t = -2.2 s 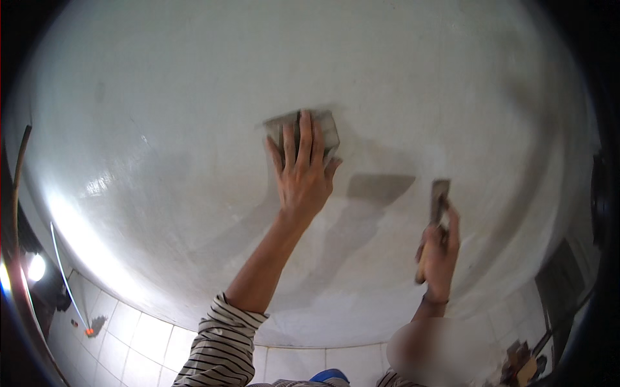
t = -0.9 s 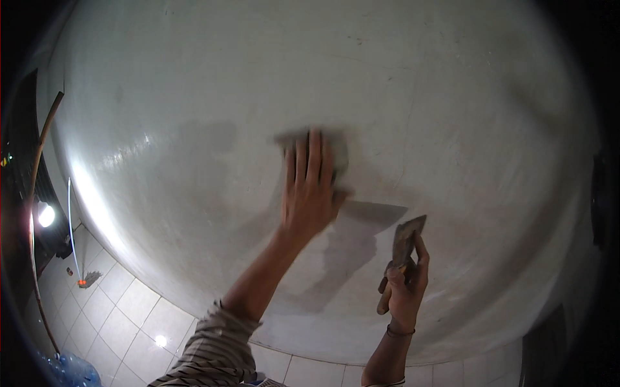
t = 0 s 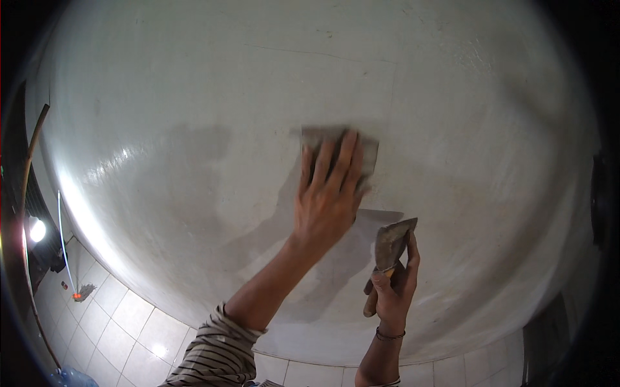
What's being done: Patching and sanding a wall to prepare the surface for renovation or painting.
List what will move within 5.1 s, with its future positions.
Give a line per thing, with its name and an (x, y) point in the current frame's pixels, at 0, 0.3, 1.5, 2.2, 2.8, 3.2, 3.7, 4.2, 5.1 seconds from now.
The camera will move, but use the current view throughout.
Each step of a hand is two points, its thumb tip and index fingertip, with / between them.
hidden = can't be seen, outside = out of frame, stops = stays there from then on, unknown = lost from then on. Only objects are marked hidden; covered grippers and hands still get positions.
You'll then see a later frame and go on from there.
folded gray sandpaper: (337, 152) (340, 123) (339, 152) (300, 149) (305, 152) (309, 152) (309, 152) (309, 152) hidden
putty knife with yellow handle: (386, 266) (395, 273) (406, 268) (388, 219) (395, 214) (396, 211) (395, 216) (393, 220) (388, 221)
left hand: (361, 194)/(359, 155) (357, 165)/(360, 127) (353, 178)/(355, 151) (325, 182)/(317, 144) (348, 184)/(324, 140) (352, 183)/(329, 143) unknown
right hand: (375, 273)/(406, 235) (377, 279)/(408, 241) (394, 272)/(419, 237) (370, 216)/(392, 179) (380, 208)/(397, 166) (380, 206)/(399, 164) (379, 209)/(401, 169) (376, 211)/(399, 174) (370, 211)/(398, 181)

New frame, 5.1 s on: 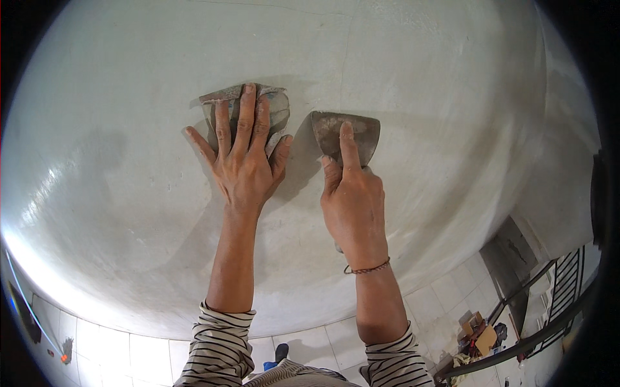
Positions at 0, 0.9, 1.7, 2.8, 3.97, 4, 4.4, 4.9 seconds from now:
folded gray sandpaper: hidden (242, 112) (244, 113) (245, 109) (164, 153) (137, 146) (165, 164) (144, 199)
putty knife with yellow handle: (347, 171) (348, 169) (351, 169) (354, 161) (371, 257) (367, 254) (345, 245) (307, 249)
right hand: (327, 164)/(348, 131) (329, 164)/(351, 127) (333, 163)/(352, 126) (341, 159)/(355, 123) (359, 257)/(371, 225) (357, 257)/(370, 224) (335, 247)/(350, 214) (301, 250)/(317, 216)

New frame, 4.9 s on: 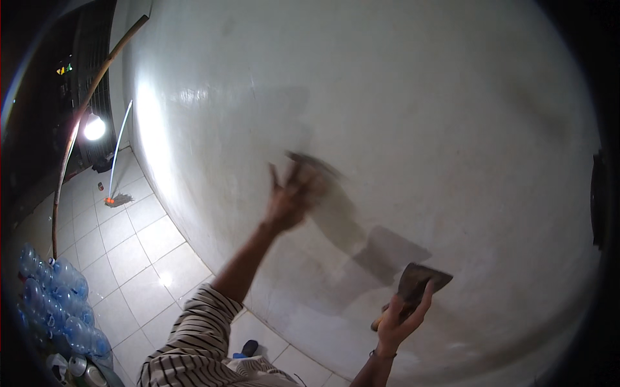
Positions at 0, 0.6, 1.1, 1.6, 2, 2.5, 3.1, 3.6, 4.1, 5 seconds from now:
folded gray sandpaper: (312, 168) (249, 248) (222, 268) (194, 289) (173, 275) (210, 249) (218, 245) (241, 223) (302, 165) (253, 193)
putty knife with yellow handle: (407, 300) (265, 265) (207, 252) (195, 272) (188, 258) (191, 214) (201, 224) (209, 153) (233, 138) (219, 137)
left hand: (311, 196)/(321, 176) (242, 249)/(246, 249) (187, 268)/(211, 263) (180, 283)/(189, 283) (169, 264)/(186, 259) (176, 220)/(194, 211) (173, 242)/(202, 213) (196, 149)/(208, 143) (223, 141)/(225, 129) (207, 137)/(216, 130)
right hand: (403, 297)/(432, 281) (252, 263)/(293, 253) (206, 249)/(209, 259) (201, 286)/(224, 291) (173, 270)/(180, 272) (211, 253)/(217, 254) (214, 232)/(226, 238) (240, 225)/(247, 226) (289, 163)/(306, 156) (240, 181)/(267, 184)

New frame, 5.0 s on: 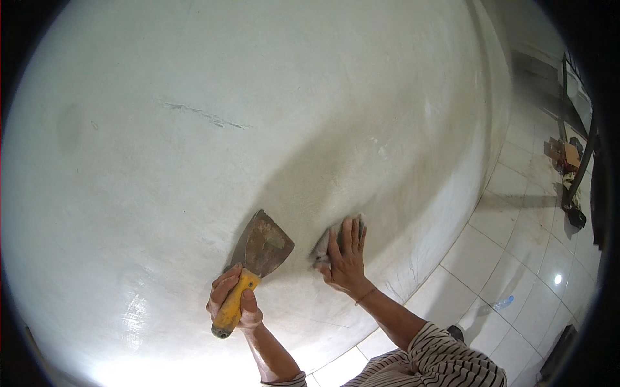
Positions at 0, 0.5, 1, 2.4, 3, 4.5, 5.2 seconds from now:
folded gray sandpaper: (337, 242) (345, 213) (348, 156) (338, 183) (338, 181) (339, 207) (304, 185)
putty knife with yellow handle: (249, 275) (255, 275) (261, 276) (267, 279) (270, 274) (267, 278) (234, 307)
left hand: (246, 293)/(233, 279) (253, 292)/(239, 277) (260, 292)/(246, 279) (265, 293)/(254, 283) (268, 285)/(254, 276) (267, 292)/(250, 282) (233, 325)/(216, 311)
right hand: (314, 261)/(328, 220) (318, 228)/(337, 190) (320, 182)/(336, 148) (322, 210)/(335, 173) (320, 202)/(333, 170) (333, 218)/(329, 197) (280, 222)/(289, 185)

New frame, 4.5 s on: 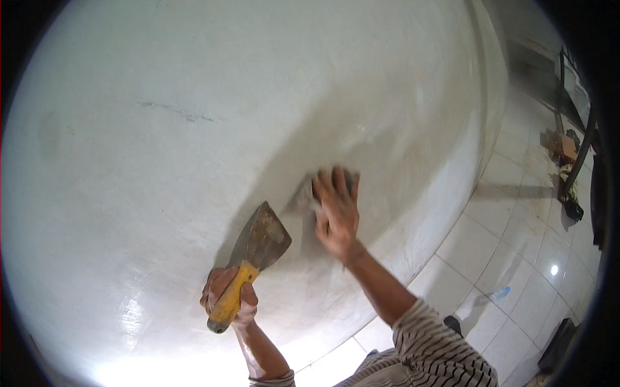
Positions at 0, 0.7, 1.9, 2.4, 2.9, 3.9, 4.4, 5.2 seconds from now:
folded gray sandpaper: (325, 190) (286, 166) (379, 179) (403, 217) (405, 250) (379, 264) (395, 258) (388, 259)
putty knife with yellow handle: (248, 267) (216, 299) (222, 292) (269, 296) (324, 282) (347, 285) (353, 282) (368, 275)
left hand: (247, 282)/(231, 271) (214, 317)/(197, 303) (217, 312)/(199, 288) (263, 301)/(256, 291) (324, 294)/(314, 283) (344, 287)/(338, 284) (351, 285)/(344, 281) (366, 282)/(363, 271)
right hand: (319, 202)/(313, 179) (261, 207)/(270, 167) (345, 200)/(362, 175) (392, 224)/(405, 212) (403, 250)/(404, 243) (375, 259)/(390, 256) (389, 258)/(401, 257) (380, 254)/(394, 253)

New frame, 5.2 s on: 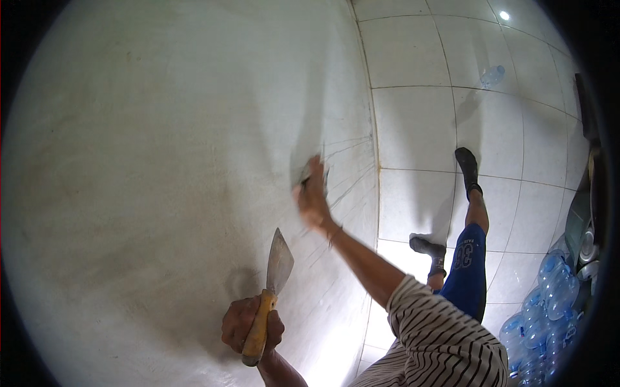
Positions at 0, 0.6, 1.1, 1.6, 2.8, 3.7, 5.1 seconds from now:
folded gray sandpaper: (312, 178) (306, 175) (304, 260) (314, 222) (300, 234) (389, 198) (474, 363)
putty knife with yellow handle: (268, 294) (254, 317) (245, 312) (256, 320) (257, 331) (323, 339) (460, 368)
left hand: (274, 307)/(256, 299) (255, 330)/(244, 327) (245, 325)/(235, 324) (265, 334)/(248, 323) (256, 343)/(244, 341) (326, 344)/(319, 341) (468, 373)/(467, 360)
right hand: (296, 185)/(313, 161) (291, 188)/(310, 163) (294, 233)/(305, 212) (300, 231)/(318, 201) (292, 217)/(306, 192) (417, 186)/(396, 182) (464, 361)/(442, 369)

